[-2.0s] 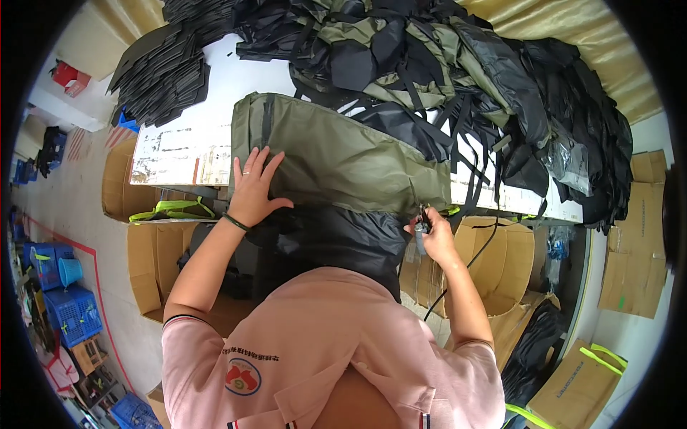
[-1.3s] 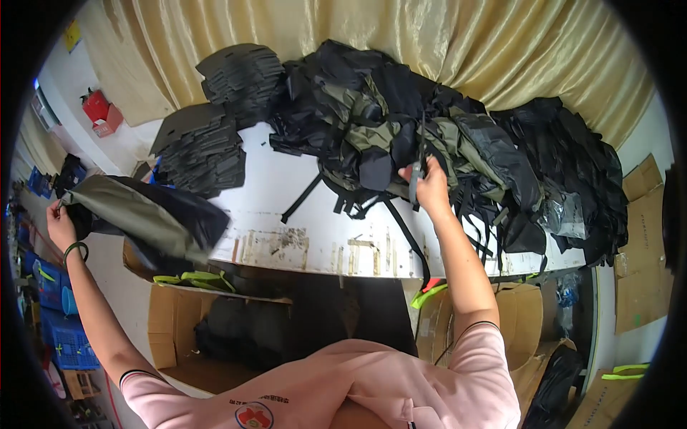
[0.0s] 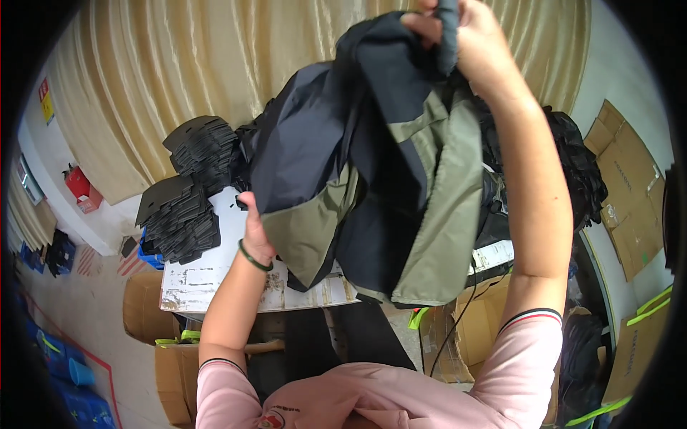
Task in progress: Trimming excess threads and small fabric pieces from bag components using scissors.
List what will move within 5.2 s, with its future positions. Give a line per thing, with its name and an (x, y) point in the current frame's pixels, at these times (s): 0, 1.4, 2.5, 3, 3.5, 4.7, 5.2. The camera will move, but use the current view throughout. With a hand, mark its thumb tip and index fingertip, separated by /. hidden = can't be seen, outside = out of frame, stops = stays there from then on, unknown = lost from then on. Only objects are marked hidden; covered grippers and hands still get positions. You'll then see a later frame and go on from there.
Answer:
scissors with grey handle: (447, 24) (431, 289) (433, 275) (380, 282) (372, 284) (397, 284) (417, 284)
olive and black bag component: (370, 172) (339, 295) (337, 306) (331, 309) (332, 309) (336, 317) (334, 307)
left hand: (281, 195)/(302, 177) (321, 271)/(325, 261) (326, 288)/(322, 280) (335, 297)/(334, 291) (335, 298)/(333, 292) (304, 306)/(302, 294) (279, 285)/(276, 281)
right hand: (403, 20)/(421, 13) (424, 298)/(427, 288) (419, 294)/(426, 285) (394, 300)/(405, 275) (384, 305)/(394, 277) (408, 299)/(405, 289) (418, 296)/(416, 285)

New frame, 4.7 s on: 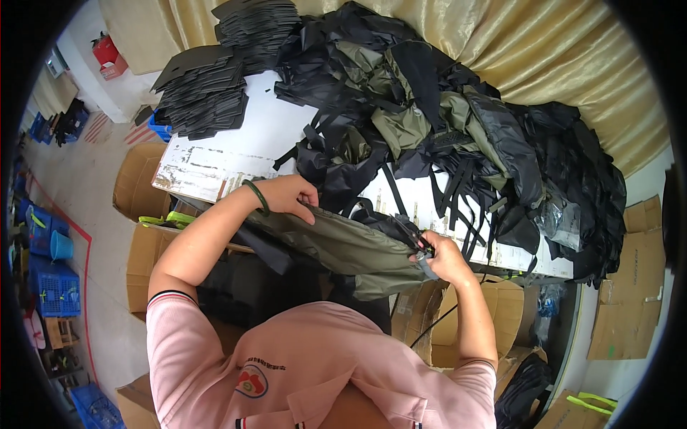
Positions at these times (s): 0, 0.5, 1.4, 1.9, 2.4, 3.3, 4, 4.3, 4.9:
scissors with grey handle: (416, 240) (434, 249) (446, 243) (423, 234) (425, 239) (418, 237) (414, 250) stops
olive and black bag component: (335, 245) (342, 233) (351, 216) (337, 183) (325, 189) (320, 199) stops
left hand: (312, 225)/(314, 210) (293, 192)/(290, 185) (406, 184)/(405, 176) (382, 228)/(387, 217) (339, 224)/(339, 218) (376, 243)/(378, 234) (378, 248)/(381, 240) stops
right hand: (420, 260)/(422, 249) (430, 261)/(432, 250) (430, 245)/(442, 237) (402, 240)/(425, 235) (421, 252)/(430, 239) (401, 250)/(418, 240) (418, 275)/(440, 256) stops

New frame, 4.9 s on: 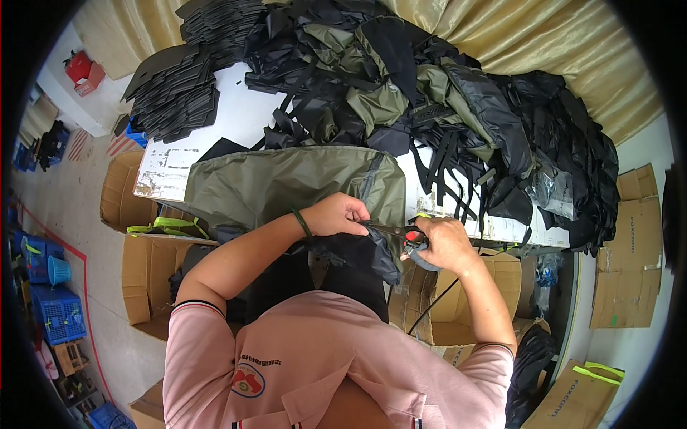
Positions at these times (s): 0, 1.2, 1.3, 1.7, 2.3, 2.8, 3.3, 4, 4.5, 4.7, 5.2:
scissors with grey handle: (399, 232) (403, 233) (401, 233) (397, 234) (399, 231) (423, 217) (425, 206) (433, 212) (348, 222) (330, 224) (332, 226)
olive and black bag component: (298, 190) (298, 193) (298, 193) (298, 194) (308, 209) (300, 207) (301, 210) (305, 211) (287, 225) stops
left hand: (364, 235)/(366, 228) (365, 235)/(369, 219) (365, 235)/(370, 219) (365, 237)/(371, 220) (333, 177)/(335, 177) (248, 244)/(242, 237) (289, 264)/(283, 248) (277, 247)/(276, 246) (273, 235)/(275, 232) (274, 237)/(278, 233) (278, 236)/(285, 235)
right hand: (408, 256)/(426, 236) (411, 257)/(431, 236) (409, 258)/(429, 236) (404, 256)/(423, 236) (384, 244)/(392, 235) (404, 228)/(413, 224) (410, 228)/(419, 226) (420, 228)/(428, 226) (354, 249)/(369, 216) (351, 245)/(353, 216) (356, 237)/(356, 215)

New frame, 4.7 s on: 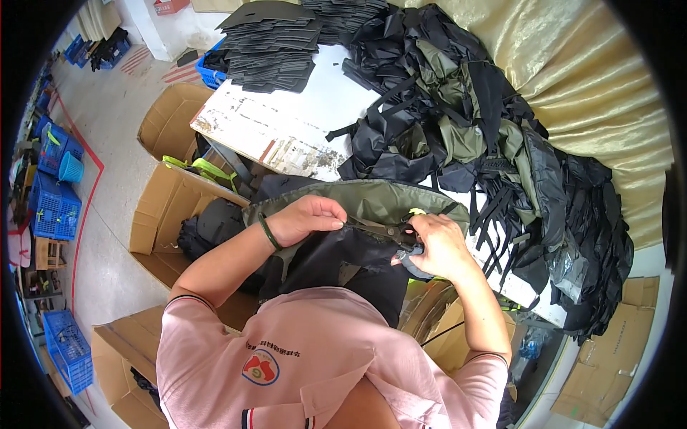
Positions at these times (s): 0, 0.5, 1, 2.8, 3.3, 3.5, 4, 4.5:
scissors with grey handle: (394, 233) (395, 234) (409, 230) (558, 161) (488, 149) (598, 162) (500, 275) (579, 295)
olive and black bag component: hidden hidden hidden (379, 55) (406, 131) (452, 140) (362, 251) (442, 170)
left hand: (339, 225)/(344, 223) (344, 226)/(349, 227) (330, 218)/(336, 218) (309, 15)/(320, 8) (372, 69)/(365, 44) (331, 66)/(295, 48) (232, 187)/(224, 182) (199, 107)/(193, 109)
right hand: (405, 258)/(418, 233) (412, 253)/(422, 233) (409, 244)/(430, 230) (539, 163)/(550, 168) (463, 144)/(479, 147) (568, 147)/(578, 155) (480, 284)/(489, 282) (554, 282)/(564, 283)

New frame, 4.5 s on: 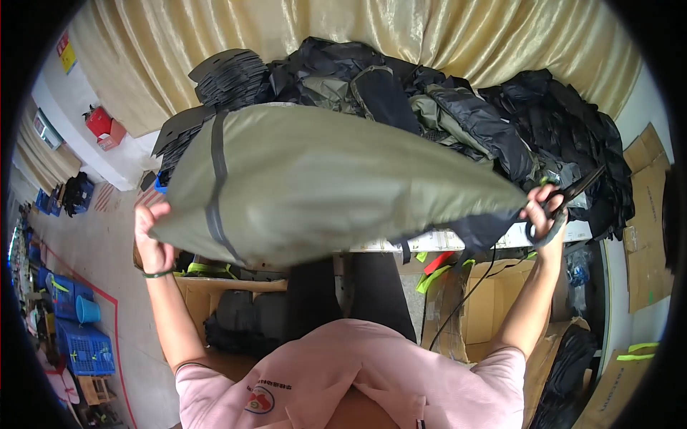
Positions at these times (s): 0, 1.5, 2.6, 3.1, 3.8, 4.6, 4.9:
scissors with grey handle: (561, 201) (449, 222) (332, 231) (335, 234) (432, 193) (419, 217) (403, 217)
olive and black bag component: (322, 182) (345, 260) (326, 266) (325, 267) (334, 222) (343, 241) (343, 244)
left hand: (156, 223)/(155, 226) (268, 246)/(266, 242) (298, 245)/(294, 236) (301, 244)/(297, 235) (291, 174)/(285, 166) (367, 215)/(367, 207) (366, 222)/(366, 217)
right hand: (527, 206)/(538, 200) (437, 237)/(446, 229) (341, 255)/(354, 226) (352, 245)/(358, 228) (431, 202)/(436, 192) (421, 229)/(424, 218) (411, 235)/(425, 216)

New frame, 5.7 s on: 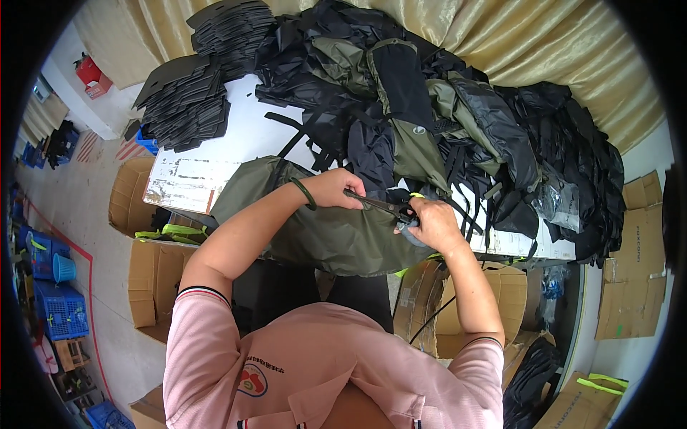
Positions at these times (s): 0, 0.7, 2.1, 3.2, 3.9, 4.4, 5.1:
scissors with grey handle: (394, 210) (394, 212) (428, 230) (422, 241) (410, 261) (412, 260) (517, 205)
olive and black bag component: (327, 228) (327, 229) (332, 202) (328, 207) (326, 204) (326, 206) (347, 218)
left hand: (359, 209)/(360, 202) (360, 210)/(361, 203) (358, 163)/(358, 154) (356, 264)/(365, 257) (365, 251)/(367, 247) (366, 251)/(367, 247) (333, 231)/(331, 227)
right hand: (408, 228)/(418, 214) (405, 231)/(419, 216) (418, 236)/(432, 230) (410, 249)/(429, 240) (423, 271)/(432, 257) (417, 272)/(431, 260) (504, 204)/(521, 218)

